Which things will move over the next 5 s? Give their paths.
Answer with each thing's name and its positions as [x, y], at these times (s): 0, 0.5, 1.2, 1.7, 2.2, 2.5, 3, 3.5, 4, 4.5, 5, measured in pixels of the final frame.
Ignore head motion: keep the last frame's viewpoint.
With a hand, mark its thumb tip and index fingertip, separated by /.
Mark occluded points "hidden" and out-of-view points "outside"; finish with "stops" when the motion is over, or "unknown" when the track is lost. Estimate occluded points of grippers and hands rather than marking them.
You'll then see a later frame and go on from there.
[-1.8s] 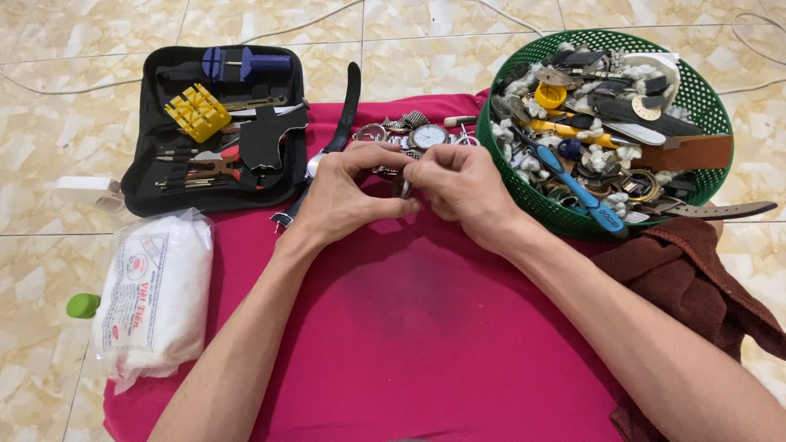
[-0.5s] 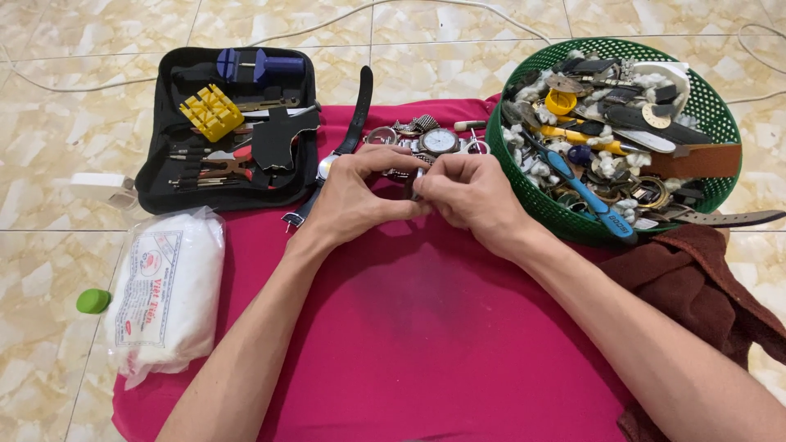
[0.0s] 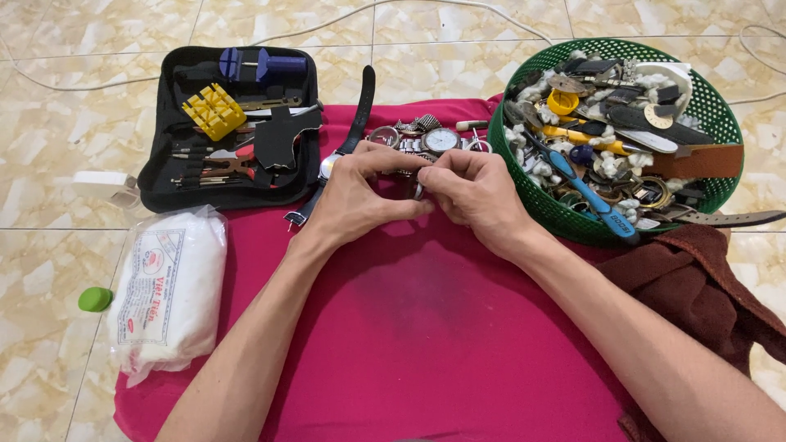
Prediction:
left hand: [427, 211]/[429, 166] [427, 206]/[426, 163] [426, 208]/[423, 162] [425, 205]/[425, 158] [426, 206]/[425, 161] [426, 207]/[425, 163] [425, 206]/[423, 160] [427, 210]/[423, 159] [425, 211]/[422, 162] [420, 208]/[416, 162] [425, 204]/[421, 152]

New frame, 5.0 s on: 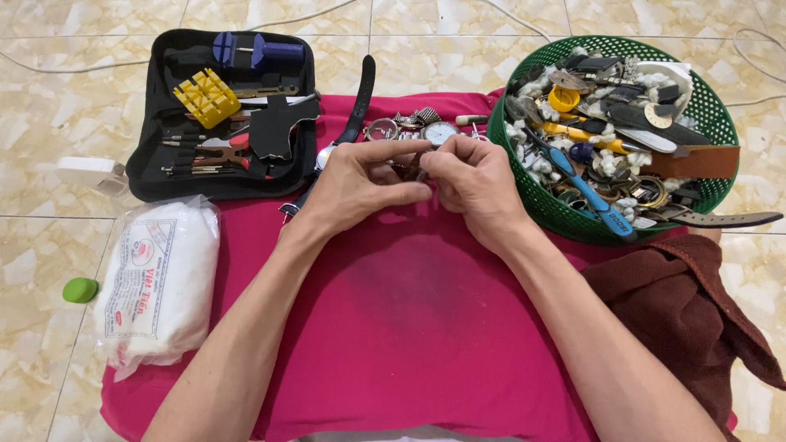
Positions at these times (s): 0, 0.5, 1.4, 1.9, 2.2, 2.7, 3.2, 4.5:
right hand: [423, 163]/[433, 173] [414, 171]/[424, 184] [412, 173]/[420, 187] [412, 168]/[424, 183] [412, 169]/[424, 183] [420, 168]/[430, 182] [424, 161]/[437, 176] [423, 162]/[426, 169]

